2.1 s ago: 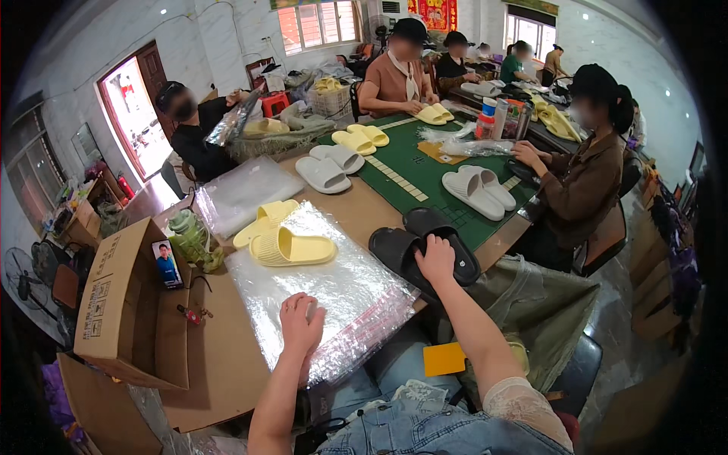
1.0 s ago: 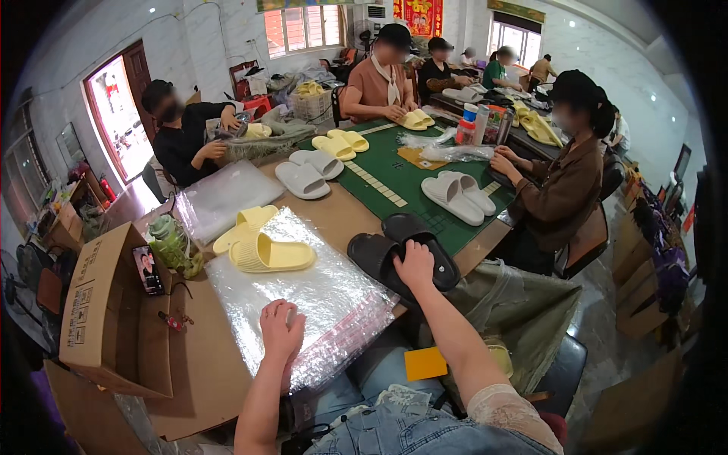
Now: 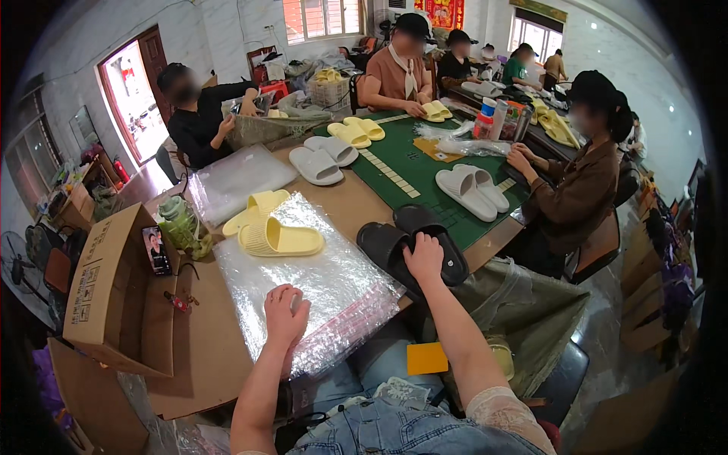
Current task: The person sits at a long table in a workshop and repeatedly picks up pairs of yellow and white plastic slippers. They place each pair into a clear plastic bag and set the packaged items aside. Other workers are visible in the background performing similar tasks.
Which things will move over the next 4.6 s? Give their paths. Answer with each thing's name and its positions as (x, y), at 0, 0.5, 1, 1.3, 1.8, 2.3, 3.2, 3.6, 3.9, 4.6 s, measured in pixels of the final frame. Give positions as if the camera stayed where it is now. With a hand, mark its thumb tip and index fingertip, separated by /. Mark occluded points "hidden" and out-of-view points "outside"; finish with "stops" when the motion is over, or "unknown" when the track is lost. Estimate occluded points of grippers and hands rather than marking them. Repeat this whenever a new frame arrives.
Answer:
pair of black slippers: (411, 248) (411, 249) (411, 248) (414, 250) (439, 261) (355, 289) stops
left hand: (305, 305)/(299, 296) (306, 305)/(299, 295) (305, 305)/(300, 296) (306, 306)/(300, 295) (316, 312)/(305, 296) (340, 330)/(325, 304) stops
right hand: (405, 248)/(418, 240) (406, 248)/(419, 240) (406, 247)/(416, 240) (410, 247)/(419, 243) (451, 255)/(454, 251) (352, 285)/(368, 280) stops

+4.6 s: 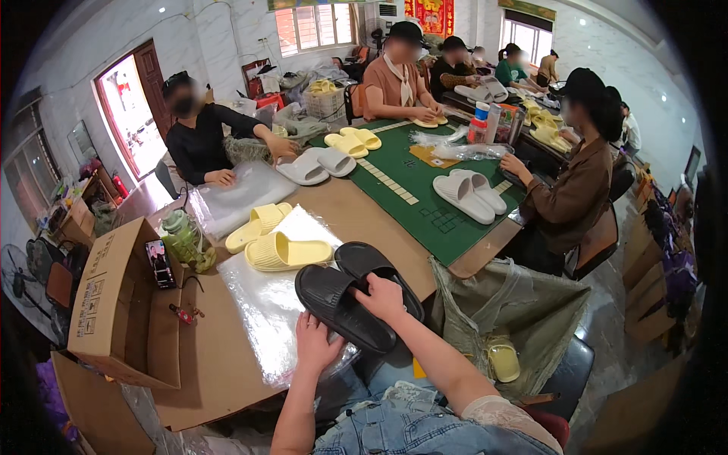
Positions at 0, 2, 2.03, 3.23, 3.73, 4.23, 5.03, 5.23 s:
pair of black slippers: (358, 295) (358, 295) (357, 295) (432, 306) (421, 312) (420, 306) (379, 348) (384, 352)
left hand: (344, 336)/(329, 315) (346, 338)/(330, 315) (346, 338)/(330, 315) (339, 353)/(323, 321) (334, 335)/(325, 321) (330, 331)/(320, 323) (319, 313)/(317, 309) (322, 313)/(322, 306)
right hand: (351, 292)/(369, 288) (354, 290)/(369, 287) (354, 290)/(369, 287) (444, 304)/(445, 291) (438, 310)/(439, 298) (442, 307)/(444, 297) (407, 353)/(417, 339) (403, 350)/(413, 338)

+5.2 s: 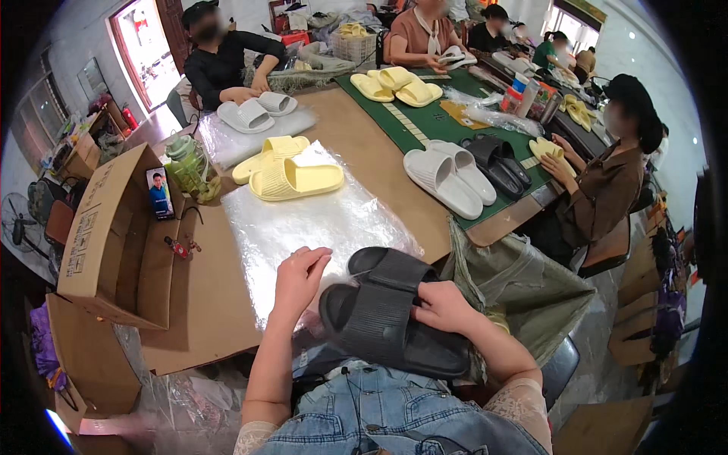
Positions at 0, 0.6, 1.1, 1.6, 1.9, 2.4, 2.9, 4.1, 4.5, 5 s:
pair of black slippers: (390, 312) (362, 286) (367, 266) (451, 250) (539, 253) (511, 350) (507, 340) stops
pair of white slippers: (449, 177) (449, 177) (449, 177) (449, 177) (449, 177) (449, 177) (449, 177) (446, 211) (447, 220) (447, 261)
clear plastic bag: (324, 245) (348, 269) (365, 260) (450, 250) (538, 253) (513, 345) (507, 339) stops
left hand: (328, 258)/(329, 251) (386, 308)/(390, 292) (413, 351)/(430, 334) (394, 340)/(402, 313) (319, 274)/(319, 256) (313, 273)/(313, 262) (314, 273)/(314, 263) (323, 278)/(318, 265) (336, 295)/(330, 271) (324, 274)/(325, 270)
right hand: (408, 312)/(420, 300) (373, 304)/(387, 294) (381, 269)/(393, 272) (463, 253)/(470, 253) (545, 265)/(553, 262) (517, 337)/(526, 334) (499, 253)/(502, 251) (447, 204)/(455, 203) (448, 213)/(458, 215) (459, 254)/(459, 238)

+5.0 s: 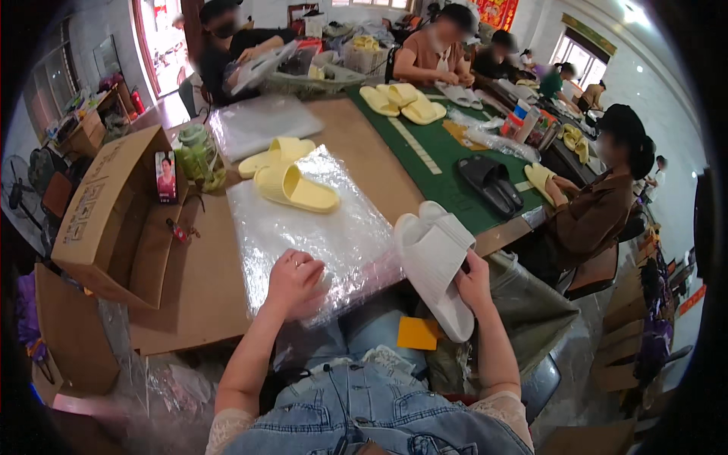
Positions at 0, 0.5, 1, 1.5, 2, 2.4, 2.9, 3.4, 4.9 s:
pair of white slippers: (437, 267) (386, 312) (342, 289) (350, 254) (354, 248) (358, 244) (356, 246) (384, 240) hidden
clear plastic bag: (316, 245) (321, 248) (331, 275) (350, 258) (356, 254) (360, 250) (361, 249) (387, 241) hidden
left hand: (318, 271)/(320, 267) (344, 275)/(343, 270) (395, 306)/(396, 298) (407, 334)/(407, 324) (358, 322)/(377, 304) (361, 336)/(373, 312) (324, 262)/(307, 227) (307, 251)/(300, 225) (313, 256)/(307, 230)
right hand: (449, 264)/(450, 248) (393, 314)/(402, 306) (355, 300)/(357, 285) (353, 256)/(366, 252) (356, 250)/(369, 249) (355, 243)/(368, 237) (355, 243)/(367, 239) (388, 254)/(396, 244) (499, 261)/(501, 260)

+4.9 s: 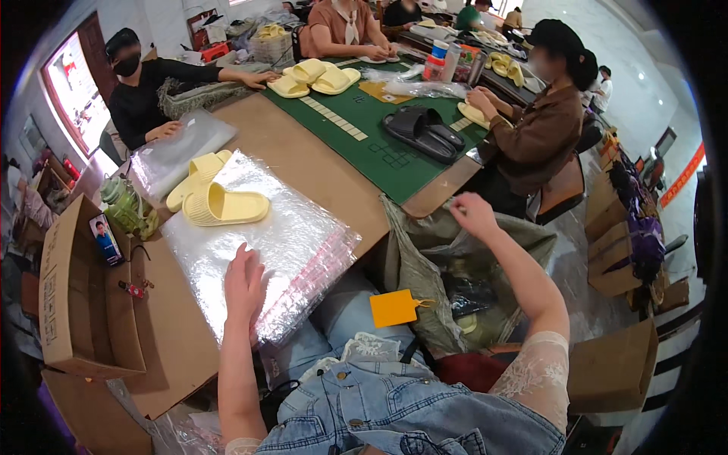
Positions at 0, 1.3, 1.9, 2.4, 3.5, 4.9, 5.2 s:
pair of black slippers: (423, 133) (376, 175) (397, 214) (324, 304) (276, 251) stops
clear plastic bag: hidden (257, 246) (260, 254) (256, 261) (287, 259) stops
left hand: (260, 269)/(245, 245) (281, 288)/(265, 263) (268, 292)/(267, 277) (262, 261)/(260, 255) (315, 332)/(319, 313) (272, 270)/(261, 244) (272, 269)/(261, 244)
right hand: (453, 209)/(455, 207) (382, 174)/(393, 169) (412, 201)/(413, 201) (356, 296)/(358, 285) (275, 239)/(289, 238) stops

